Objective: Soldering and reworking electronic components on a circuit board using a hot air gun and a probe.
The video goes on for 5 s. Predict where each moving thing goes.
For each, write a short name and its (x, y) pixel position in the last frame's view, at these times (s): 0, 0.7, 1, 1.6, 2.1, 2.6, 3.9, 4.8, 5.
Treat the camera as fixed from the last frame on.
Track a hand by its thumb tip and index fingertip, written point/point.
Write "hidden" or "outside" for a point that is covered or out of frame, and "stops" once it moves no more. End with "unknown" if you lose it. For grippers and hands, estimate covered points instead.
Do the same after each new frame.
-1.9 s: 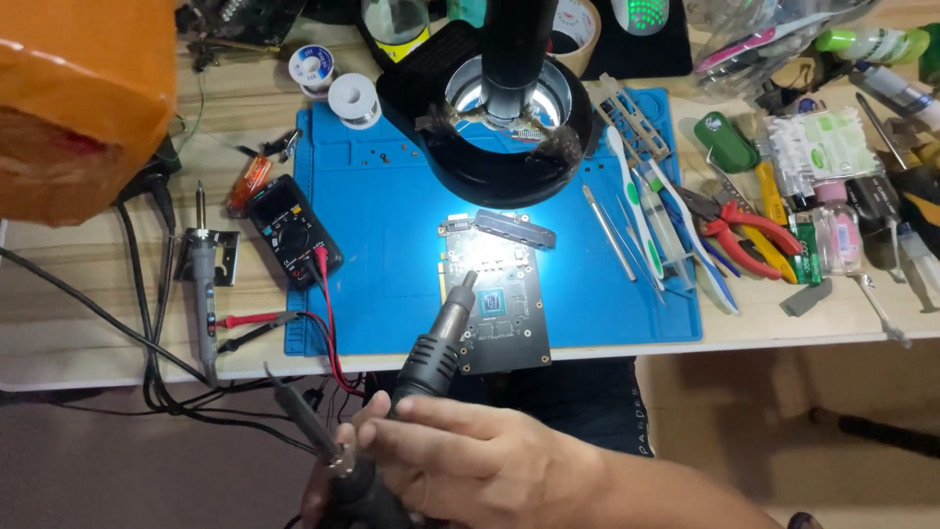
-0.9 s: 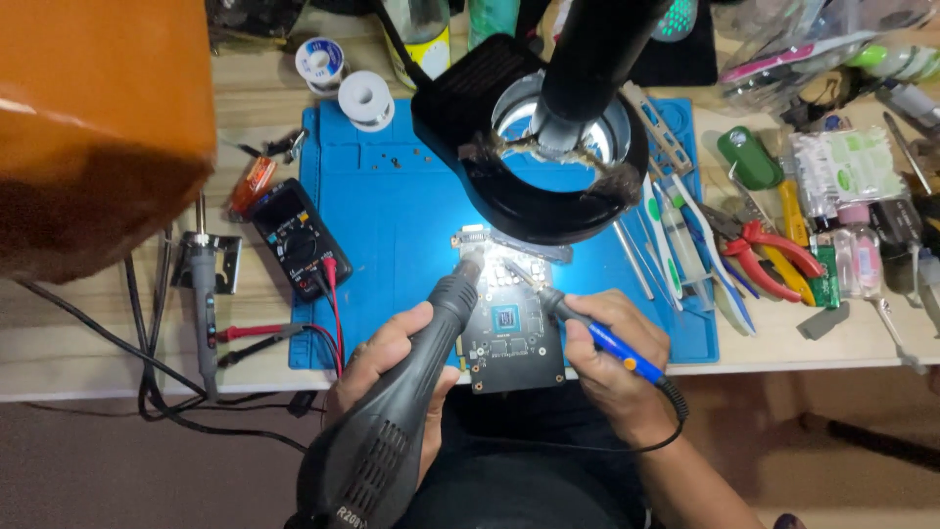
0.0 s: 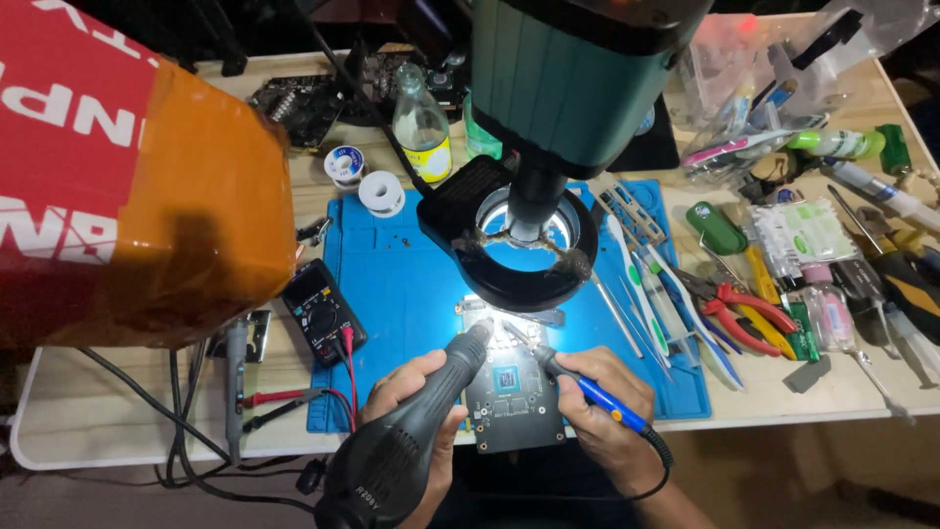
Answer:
black hot air gun: (416, 419) (393, 432) (371, 453) (278, 473) (272, 477) (337, 478) (417, 406) stops
blue-handled soldering iron: (587, 388) (595, 385) (600, 391) (529, 391) (523, 386) (580, 388) (589, 388) (582, 387) (581, 388)
left hand: (462, 411)/(424, 378) (455, 409)/(415, 373) (436, 420)/(392, 385) (287, 482)/(264, 450) (281, 498)/(202, 488) (386, 472)/(323, 450) (464, 400)/(430, 359) stops
right hand: (565, 376)/(558, 363) (569, 368)/(563, 359) (577, 376)/(573, 364) (516, 397)/(503, 371) (510, 393)/(499, 366) (562, 389)/(557, 361) (565, 377)/(555, 364) (556, 376)/(547, 366) (554, 377)/(547, 366)

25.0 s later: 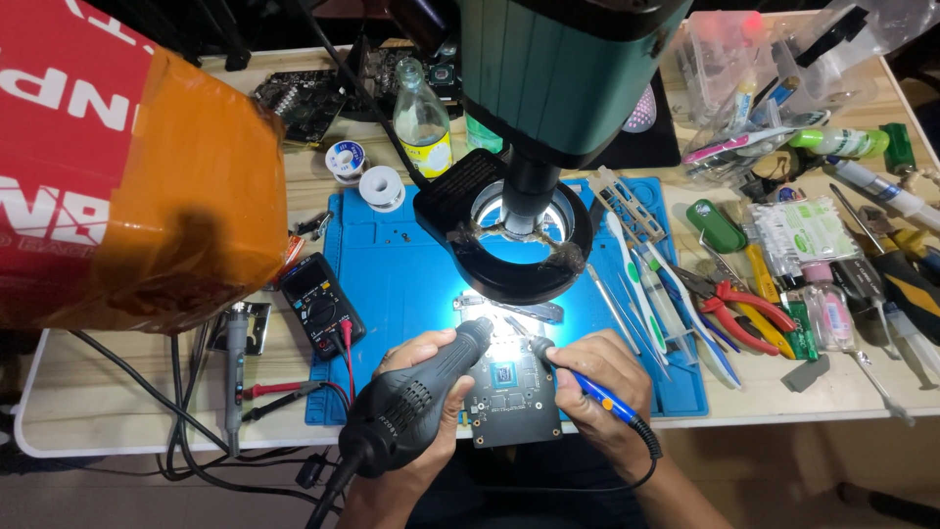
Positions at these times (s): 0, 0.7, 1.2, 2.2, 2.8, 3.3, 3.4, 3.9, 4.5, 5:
black hot air gun: (416, 394) (416, 394) (416, 393) (411, 400) (414, 395) (394, 411) (394, 411) (414, 397) stops
left hand: (469, 385)/(437, 346) (467, 383)/(436, 345) (469, 382)/(436, 343) (464, 388)/(430, 349) (465, 383)/(433, 346) (444, 394)/(411, 358) (448, 395)/(413, 358) (463, 386)/(428, 349) stops

